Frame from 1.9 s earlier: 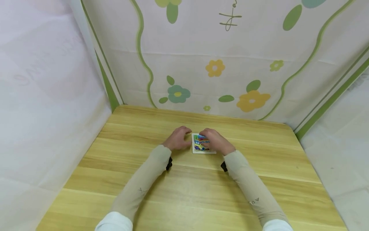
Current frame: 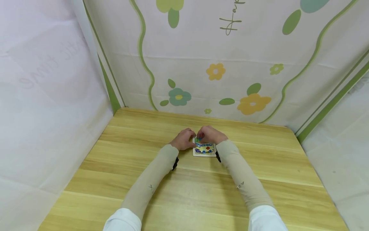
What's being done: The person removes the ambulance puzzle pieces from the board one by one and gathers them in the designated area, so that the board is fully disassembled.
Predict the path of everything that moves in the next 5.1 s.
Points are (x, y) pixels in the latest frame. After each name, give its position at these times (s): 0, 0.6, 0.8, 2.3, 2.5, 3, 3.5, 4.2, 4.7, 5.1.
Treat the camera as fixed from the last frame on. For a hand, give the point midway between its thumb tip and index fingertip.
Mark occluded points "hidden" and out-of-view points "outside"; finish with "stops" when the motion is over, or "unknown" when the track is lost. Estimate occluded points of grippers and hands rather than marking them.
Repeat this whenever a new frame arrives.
green corner puzzle piece: (197, 140) (198, 139) (197, 139) (197, 139) (197, 139) (197, 139) (198, 139) (210, 139) (221, 140) (225, 140)
right hand: (198, 142) (199, 141) (199, 141) (199, 140) (199, 139) (198, 136) (200, 135) (212, 137) (223, 138) (228, 138)

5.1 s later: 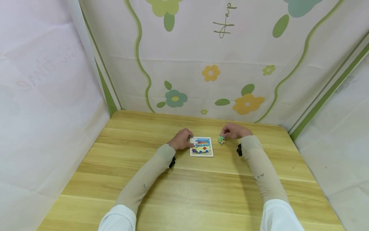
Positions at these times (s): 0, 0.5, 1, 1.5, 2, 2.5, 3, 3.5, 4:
right hand: (224, 137) (225, 138) (224, 138) (219, 139) (207, 142) (202, 143) stops

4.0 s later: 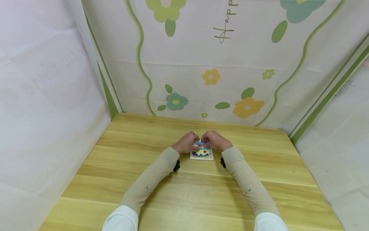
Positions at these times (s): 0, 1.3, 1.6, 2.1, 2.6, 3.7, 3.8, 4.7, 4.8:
blue and red puzzle piece: (201, 144) (200, 144) (201, 144) (200, 144) (200, 143) (200, 143) (200, 143) (209, 143) (211, 143)
right hand: (203, 146) (203, 145) (203, 145) (203, 145) (203, 145) (203, 142) (203, 142) (212, 142) (214, 142)

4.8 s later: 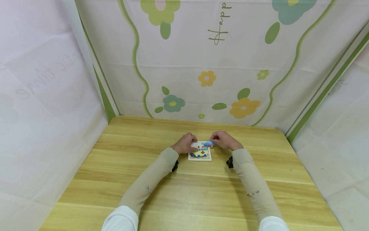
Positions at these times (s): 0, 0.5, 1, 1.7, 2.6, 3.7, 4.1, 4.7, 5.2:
blue and red puzzle piece: (209, 144) (222, 144) (228, 144) (229, 145) hidden hidden hidden hidden hidden
right hand: (212, 142) (225, 142) (231, 142) (231, 143) (218, 146) (206, 147) stops

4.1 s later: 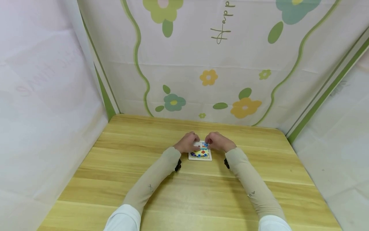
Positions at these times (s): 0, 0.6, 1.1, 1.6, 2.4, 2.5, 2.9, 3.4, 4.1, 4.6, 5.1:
blue and white corner puzzle piece: (206, 145) (206, 145) (206, 145) (205, 145) (205, 145) (205, 145) (206, 144) (207, 144) (220, 145) (235, 145) (242, 146)
right hand: (207, 147) (207, 147) (207, 146) (207, 146) (207, 146) (207, 146) (207, 142) (208, 142) (222, 142) (238, 142) (246, 144)

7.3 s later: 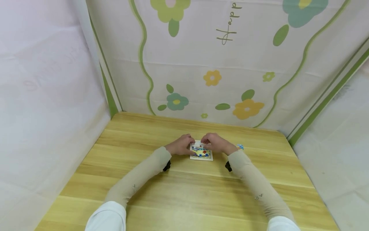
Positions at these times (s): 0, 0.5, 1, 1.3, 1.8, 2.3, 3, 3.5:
right hand: (202, 146) (196, 149) stops

